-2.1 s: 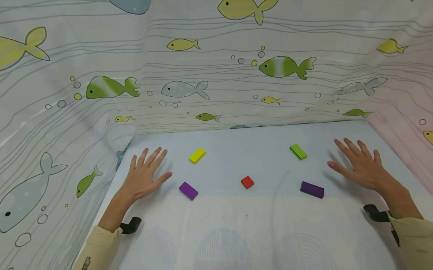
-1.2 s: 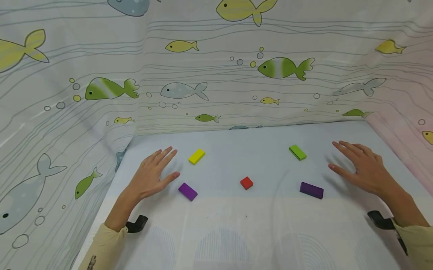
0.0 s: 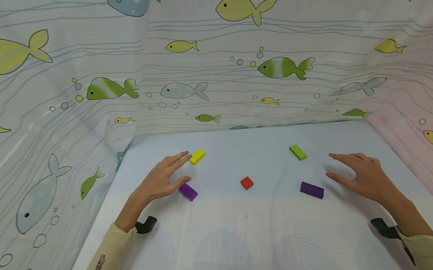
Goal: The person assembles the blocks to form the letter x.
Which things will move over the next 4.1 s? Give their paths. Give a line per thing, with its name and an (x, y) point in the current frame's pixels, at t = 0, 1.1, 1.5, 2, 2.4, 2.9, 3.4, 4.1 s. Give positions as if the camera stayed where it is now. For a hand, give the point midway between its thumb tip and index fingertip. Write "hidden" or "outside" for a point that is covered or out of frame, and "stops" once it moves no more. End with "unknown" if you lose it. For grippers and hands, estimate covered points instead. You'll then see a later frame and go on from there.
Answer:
left hand: (186, 168) (198, 170) (204, 171) (209, 173) (214, 174) (220, 177) (225, 180) (233, 183)
right hand: (327, 167) (317, 174) (314, 177) (312, 182) (310, 185) (309, 188) (308, 190) (307, 191)

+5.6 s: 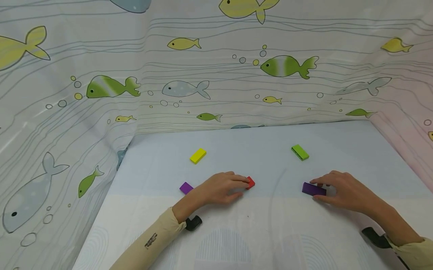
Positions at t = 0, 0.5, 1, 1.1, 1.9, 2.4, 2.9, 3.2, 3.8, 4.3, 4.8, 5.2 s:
dark purple block: (314, 190) (314, 190) (314, 191) (314, 191) (307, 190) (301, 189) (294, 189) (290, 189) (281, 188) (275, 188) (271, 190) (266, 190)
right hand: (310, 193) (311, 194) (310, 194) (310, 194) (303, 194) (297, 193) (291, 192) (286, 192) (277, 192) (272, 192) (267, 193) (262, 194)

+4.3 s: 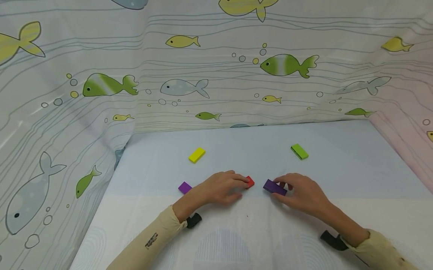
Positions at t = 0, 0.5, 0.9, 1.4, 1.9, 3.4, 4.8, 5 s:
dark purple block: (275, 188) (270, 189) (266, 190) (262, 190) (261, 191) (258, 194) stops
right hand: (271, 192) (267, 193) (261, 193) (257, 194) (256, 194) (253, 198) (265, 180) (271, 177)

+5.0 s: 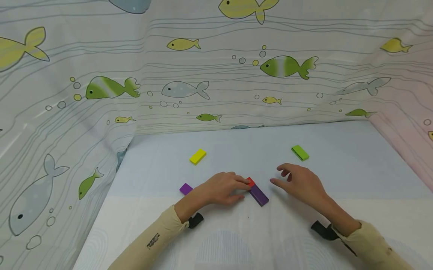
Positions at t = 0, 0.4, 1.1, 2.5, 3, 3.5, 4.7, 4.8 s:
green block: (300, 152) (300, 152) (300, 152) (300, 152) (300, 152) (300, 152) (291, 152) (289, 151)
right hand: (272, 177) (281, 173) (293, 160) (299, 153) (300, 154) (299, 155) (290, 154) (289, 154)

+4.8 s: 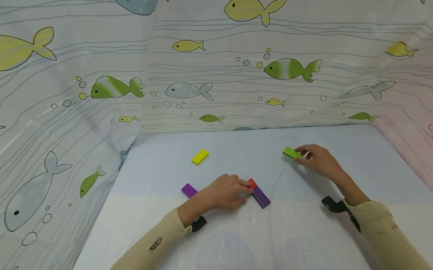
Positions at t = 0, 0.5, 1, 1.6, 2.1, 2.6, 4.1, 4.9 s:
green block: (292, 154) (284, 155) (274, 158) (263, 161) (257, 165) (253, 168) (250, 171) (249, 171)
right hand: (292, 157) (284, 157) (274, 159) (264, 163) (257, 166) (253, 168) (250, 169) (248, 166)

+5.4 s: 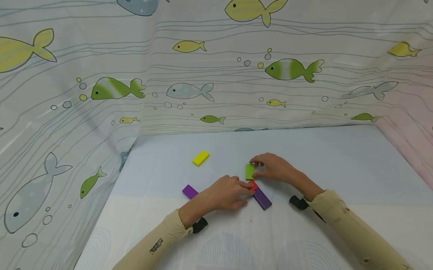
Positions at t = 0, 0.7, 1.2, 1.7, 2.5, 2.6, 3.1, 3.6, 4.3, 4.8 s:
right hand: (248, 171) (247, 171) (244, 173) (245, 177) (245, 177) (246, 176) (248, 179) (250, 183) (250, 186) (249, 187)

